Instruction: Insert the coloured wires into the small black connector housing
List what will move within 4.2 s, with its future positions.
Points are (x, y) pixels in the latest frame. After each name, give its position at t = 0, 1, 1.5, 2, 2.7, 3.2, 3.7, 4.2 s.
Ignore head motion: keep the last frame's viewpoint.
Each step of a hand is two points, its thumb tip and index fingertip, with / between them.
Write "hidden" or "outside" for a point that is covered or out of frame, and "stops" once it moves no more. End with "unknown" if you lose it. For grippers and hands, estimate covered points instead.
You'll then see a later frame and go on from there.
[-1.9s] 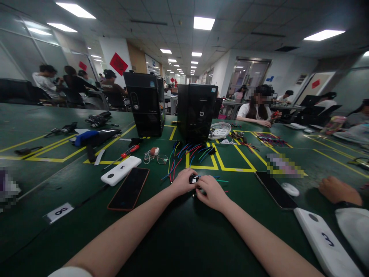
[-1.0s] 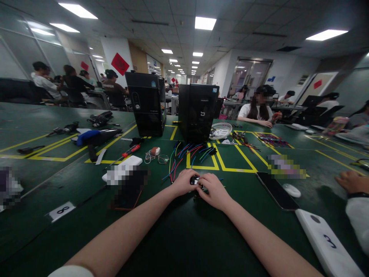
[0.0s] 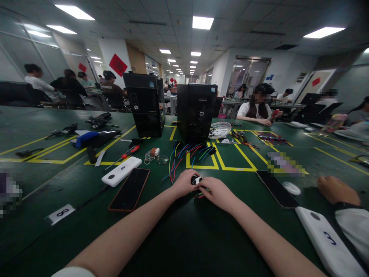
small black connector housing: (196, 181) (199, 184) (212, 182) (250, 177) stops
red wire: (200, 196) hidden hidden hidden hidden hidden hidden (264, 172)
left hand: (200, 187)/(199, 179) (204, 193)/(205, 182) (205, 192)/(204, 172) (203, 187)/(205, 174) (202, 185)/(206, 178) stops
right hand: (202, 190)/(198, 190) (206, 183)/(203, 175) (216, 182)/(218, 181) (251, 176)/(255, 180) (258, 171)/(258, 171) (255, 173)/(254, 172) (254, 175)/(251, 173) (264, 176)/(260, 174)

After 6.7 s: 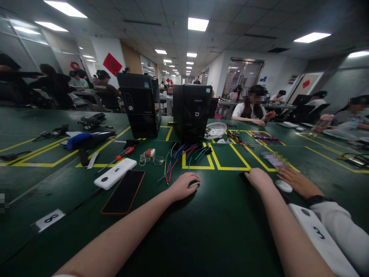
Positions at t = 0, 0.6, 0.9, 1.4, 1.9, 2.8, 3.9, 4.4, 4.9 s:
small black connector housing: (244, 176) (192, 180) (192, 181) (191, 179) (194, 180) (192, 180) (194, 177) stops
red wire: hidden (226, 185) (225, 183) (222, 179) (226, 180) hidden (219, 185) (220, 190) hidden
green wire: hidden hidden hidden (220, 179) hidden hidden hidden hidden (196, 198)
blue wire: hidden hidden (223, 183) (211, 190) (199, 197) (199, 197) (194, 197) hidden hidden
left hand: (198, 186)/(201, 183) (196, 187)/(196, 176) (197, 186)/(197, 178) (196, 184)/(196, 177) (196, 185)/(196, 176) (197, 186)/(196, 178) (194, 182)/(195, 172) stops
right hand: (244, 173)/(249, 177) (199, 184)/(194, 178) (197, 182)/(194, 182) (196, 188)/(194, 187) (204, 177)/(201, 179) (199, 181)/(196, 179) (201, 196)/(196, 193) (196, 195)/(194, 195) (205, 196)/(201, 192)

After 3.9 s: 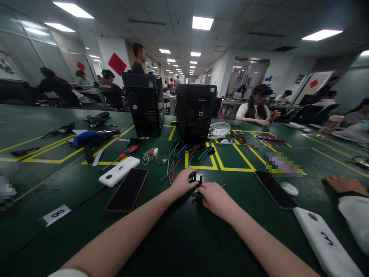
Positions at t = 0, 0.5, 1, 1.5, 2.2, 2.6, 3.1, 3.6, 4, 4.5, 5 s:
small black connector housing: (197, 177) (197, 177) (198, 178) (197, 179) (241, 174) (250, 175) stops
red wire: (223, 186) (224, 191) hidden hidden hidden hidden hidden hidden hidden (263, 190) (265, 191)
green wire: hidden hidden (199, 198) hidden hidden hidden hidden hidden hidden (262, 190) (261, 190)
left hand: (197, 182)/(198, 172) (197, 182)/(199, 173) (198, 182)/(199, 174) (198, 183)/(200, 174) (200, 185)/(204, 173) (200, 186)/(204, 174) (199, 186)/(204, 175) (200, 186)/(203, 177) (200, 186)/(203, 178) stops
right hand: (204, 197)/(199, 194) (199, 195)/(196, 195) (208, 196)/(204, 192) (207, 184)/(202, 182) (241, 175)/(247, 179) (247, 170)/(257, 173) (256, 171)/(256, 170) (257, 173)/(255, 170) (254, 174)/(250, 170) (256, 173)/(252, 170) (259, 172)/(256, 170)

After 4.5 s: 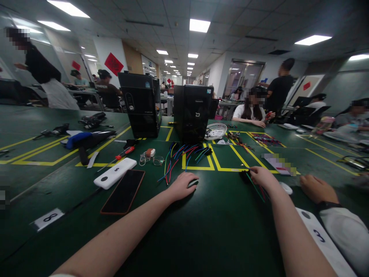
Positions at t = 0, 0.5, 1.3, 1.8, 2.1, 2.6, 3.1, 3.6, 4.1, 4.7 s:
small black connector housing: (244, 175) (244, 175) (244, 175) (244, 175) (244, 175) (244, 175) (245, 176) (219, 174) (192, 180) (192, 182)
red wire: (258, 189) (260, 190) (263, 191) (263, 191) (263, 191) (263, 191) (263, 191) (231, 184) (227, 184) (221, 184)
green wire: (257, 189) (256, 189) (256, 189) (256, 189) (256, 189) (256, 189) (256, 189) (229, 187) (226, 184) (221, 180)
left hand: (196, 186)/(200, 180) (196, 186)/(200, 181) (196, 187)/(200, 182) (197, 187)/(200, 183) (197, 187)/(200, 183) (197, 187)/(200, 183) (197, 187)/(200, 183) (196, 183)/(198, 171) (197, 187)/(196, 167) (197, 187)/(199, 178)
right hand: (251, 173)/(247, 170) (254, 172)/(252, 170) (258, 171)/(255, 167) (257, 178)/(250, 175) (258, 177)/(252, 175) (258, 178)/(251, 175) (255, 182)/(249, 175) (232, 183)/(222, 173) (205, 181)/(199, 179) (198, 184)/(194, 183)

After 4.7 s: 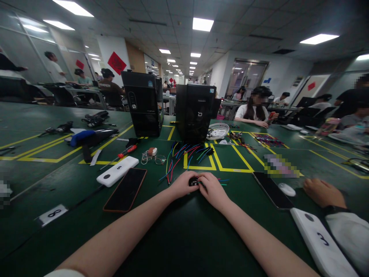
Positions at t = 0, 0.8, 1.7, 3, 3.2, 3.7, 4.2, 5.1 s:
small black connector housing: (194, 182) (195, 181) (194, 182) (195, 183) (196, 183) (194, 179) (196, 180) (219, 181)
red wire: (223, 185) hidden hidden (224, 182) (223, 186) (204, 199) (201, 199) hidden
green wire: (223, 180) hidden hidden hidden hidden (203, 196) (199, 199) hidden
right hand: (200, 184)/(196, 183) (202, 182)/(198, 179) (202, 183)/(198, 182) (201, 181)/(199, 182) (203, 175)/(202, 177) (209, 193)/(203, 190) (208, 199)/(205, 199) (220, 183)/(223, 183)

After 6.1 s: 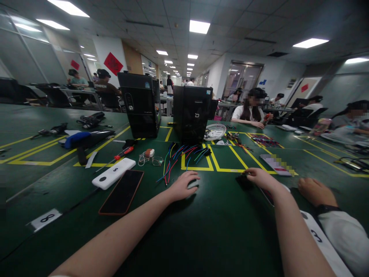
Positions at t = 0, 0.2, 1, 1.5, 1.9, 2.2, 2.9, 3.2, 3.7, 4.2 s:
green wire: hidden hidden hidden (260, 196) (252, 193) stops
right hand: (248, 177)/(243, 173) (248, 176)/(243, 173) (248, 178)/(243, 175) (245, 181)/(240, 179) (255, 177)/(252, 175) (253, 178)/(250, 179) (252, 180)/(248, 181) (252, 175)/(251, 178) (252, 172)/(252, 177) (256, 179)/(256, 182)

